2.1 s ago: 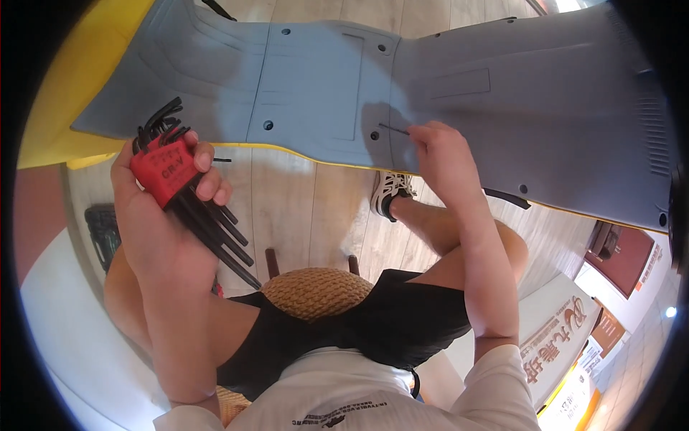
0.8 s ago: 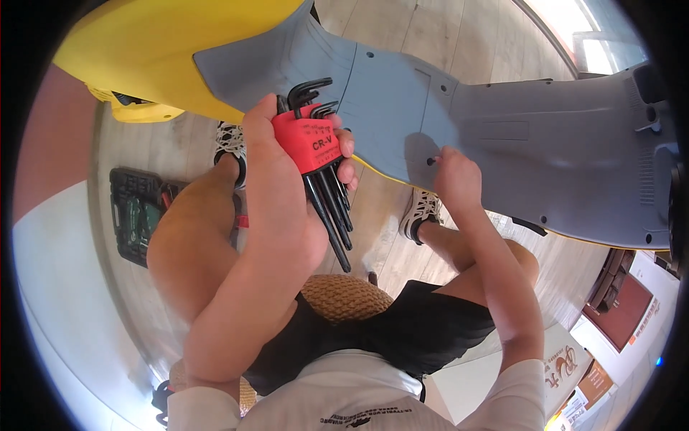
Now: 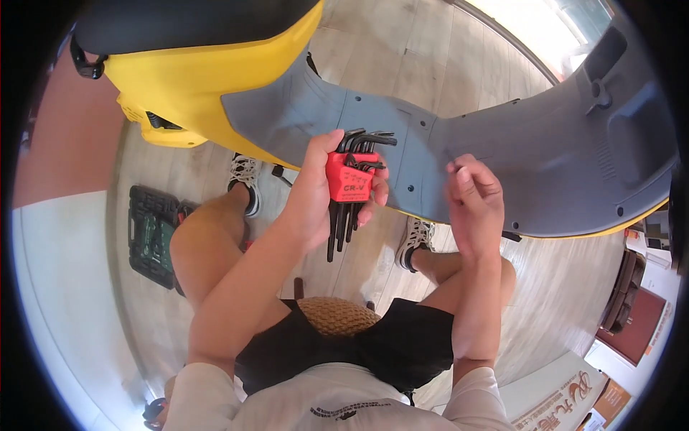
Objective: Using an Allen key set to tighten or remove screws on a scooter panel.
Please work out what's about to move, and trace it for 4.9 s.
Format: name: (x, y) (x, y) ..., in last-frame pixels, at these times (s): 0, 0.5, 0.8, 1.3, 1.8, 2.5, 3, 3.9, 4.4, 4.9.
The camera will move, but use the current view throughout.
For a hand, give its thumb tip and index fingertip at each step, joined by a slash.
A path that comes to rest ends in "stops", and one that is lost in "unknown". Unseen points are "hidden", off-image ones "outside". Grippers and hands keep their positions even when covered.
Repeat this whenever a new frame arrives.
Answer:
Allen key set in red holder: (350, 183) (371, 196) (378, 208) (383, 219) (396, 213) (386, 197) (385, 197) (241, 165) (233, 175) (236, 177)
black Allen key: (452, 161) (425, 201) (421, 205) (425, 212) (426, 212) hidden hidden hidden hidden hidden
black Allen key: hidden hidden hidden hidden hidden (398, 218) (407, 202) (356, 156) (343, 158) (345, 159)
left hand: (335, 127)/(380, 168) (377, 152)/(398, 191) (391, 171)/(406, 207) (405, 188)/(400, 222) (403, 195)/(401, 215) (387, 176)/(398, 187) (389, 168)/(401, 196) (205, 136)/(256, 141) (194, 147)/(246, 147) (194, 146)/(249, 145)
right hand: (457, 172)/(451, 168) (434, 205)/(442, 194) (433, 206)/(438, 201) (436, 212)/(440, 209) (420, 214)/(427, 202) (403, 230)/(407, 225) (416, 203)/(421, 198) (366, 152)/(366, 149) (353, 158)/(349, 154) (359, 159)/(351, 154)

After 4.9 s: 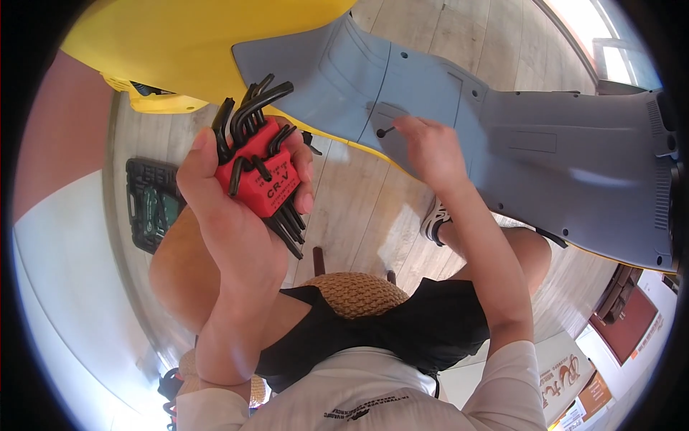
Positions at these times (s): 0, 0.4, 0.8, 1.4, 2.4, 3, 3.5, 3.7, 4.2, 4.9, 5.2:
Allen key set in red holder: (262, 172) (266, 175) (272, 171) (284, 163) (248, 246) (176, 322) hidden hidden hidden hidden hidden
black Allen key: (391, 129) (387, 133) (388, 132) (398, 129) (458, 174) (414, 180) (392, 144) (380, 129) (369, 127) stops
left hand: (192, 135)/(283, 126) (198, 135)/(287, 124) (202, 131)/(294, 129) (228, 112)/(301, 141) (230, 239)/(246, 240) (132, 280)/(130, 272) (378, 154)/(364, 147) (366, 136)/(354, 132) (347, 130)/(339, 129) stops
right hand: (408, 132)/(398, 123) (396, 139)/(393, 136) (409, 141)/(397, 129) (406, 130)/(405, 125) (470, 181)/(473, 175) (441, 192)/(440, 182) (406, 146)/(407, 139) (403, 133)/(400, 128) (386, 132)/(379, 127) (397, 130)/(391, 124) (399, 128)/(394, 123)

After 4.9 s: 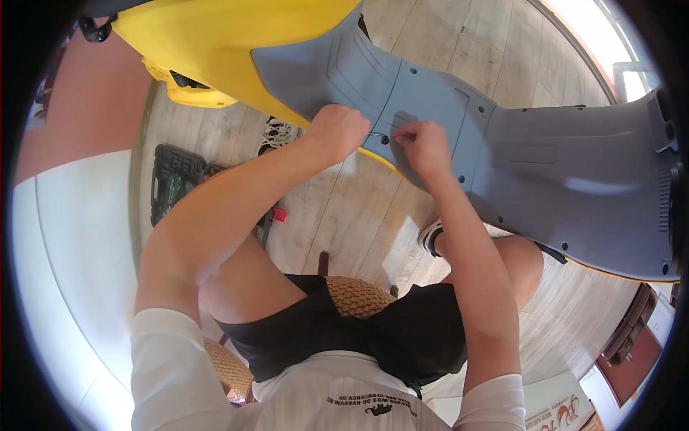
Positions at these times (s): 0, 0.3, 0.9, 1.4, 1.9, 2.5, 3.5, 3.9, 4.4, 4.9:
black Allen key: (376, 134) (375, 136) (380, 136) (376, 136) (384, 146) (404, 150) (384, 114) (360, 127) (404, 142) (375, 122)
left hand: (354, 134)/(349, 135) (355, 137)/(349, 137) (358, 137)/(353, 139) (362, 137)/(353, 134) (381, 155)/(370, 164) (400, 138)/(392, 151) (373, 130)/(377, 117) (349, 132)/(349, 129) (379, 141)/(389, 135) (362, 107)/(365, 105)
right hand: (402, 139)/(397, 134) (404, 138)/(400, 133) (390, 139)/(386, 135) (390, 141)/(389, 140) (394, 142)/(391, 139) (408, 155)/(410, 153) (383, 123)/(380, 110) (370, 142)/(356, 137) (422, 157)/(420, 156) (383, 122)/(386, 122)

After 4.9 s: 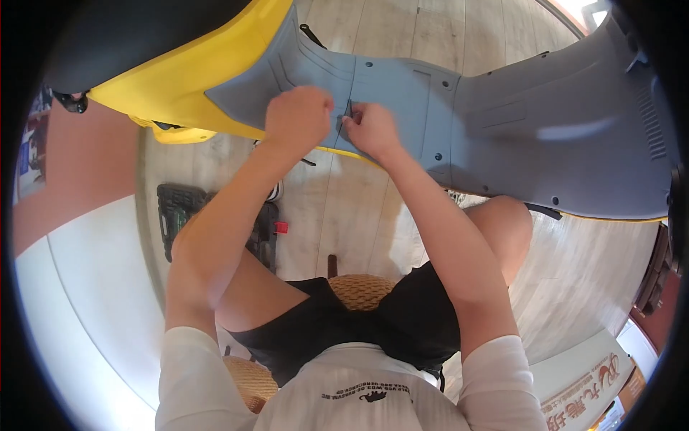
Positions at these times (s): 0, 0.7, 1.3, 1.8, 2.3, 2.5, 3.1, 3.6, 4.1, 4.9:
black Allen key: (343, 122) (337, 144) (366, 125) (337, 156) (376, 141) (369, 137) (373, 135) (361, 130) hidden hidden
left hand: (322, 112)/(326, 109) (326, 86)/(333, 85) (328, 85)/(335, 84) (324, 85)/(333, 83) (332, 84)/(342, 84) (330, 85)/(339, 85) (323, 89)/(331, 88) (323, 95)/(330, 95) (317, 100)/(324, 98) (320, 76)/(329, 75)
right hand: (350, 121)/(354, 120) (349, 152)/(348, 152) (374, 123)/(383, 128) (335, 155)/(345, 159) (389, 129)/(395, 128) (370, 140)/(374, 131) (394, 134)/(393, 133) (372, 119)/(382, 111) (370, 112)/(380, 99) (357, 167)/(359, 166)

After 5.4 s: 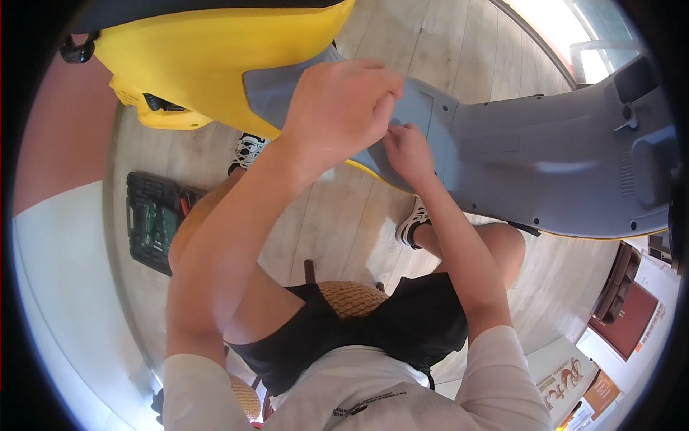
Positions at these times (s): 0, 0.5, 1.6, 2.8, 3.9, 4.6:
left hand: (379, 91)/(388, 94) (378, 94)/(387, 96) (382, 96)/(391, 100) (380, 94)/(389, 97) (351, 151)/(349, 138) (313, 189)/(316, 164)
right hand: (384, 136)/(386, 132) (343, 170)/(353, 167) (379, 168)/(372, 161) (368, 136)/(362, 120) (361, 229)/(363, 224) (328, 211)/(327, 208)

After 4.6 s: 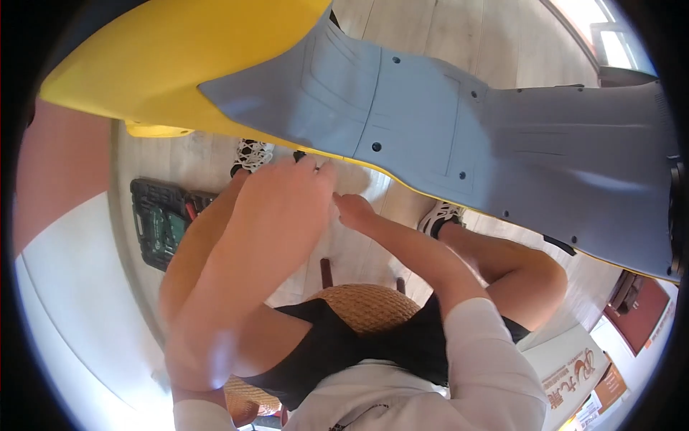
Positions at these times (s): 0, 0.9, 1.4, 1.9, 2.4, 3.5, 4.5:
black Allen key: hidden (383, 141) (378, 145) (375, 143) (385, 142) hidden (493, 154)
left hand: (319, 211)/(320, 179) (315, 174)/(305, 161) (321, 175)/(312, 163) (351, 147)/(372, 138) (358, 143)/(366, 136) (375, 183)/(372, 162) (374, 184)/(368, 161)
right hand: (343, 208)/(342, 205) (393, 135)/(393, 131) (386, 145)/(383, 141) (392, 159)/(379, 145) (392, 150)/(387, 147) (394, 153)/(381, 137) (505, 148)/(499, 142)

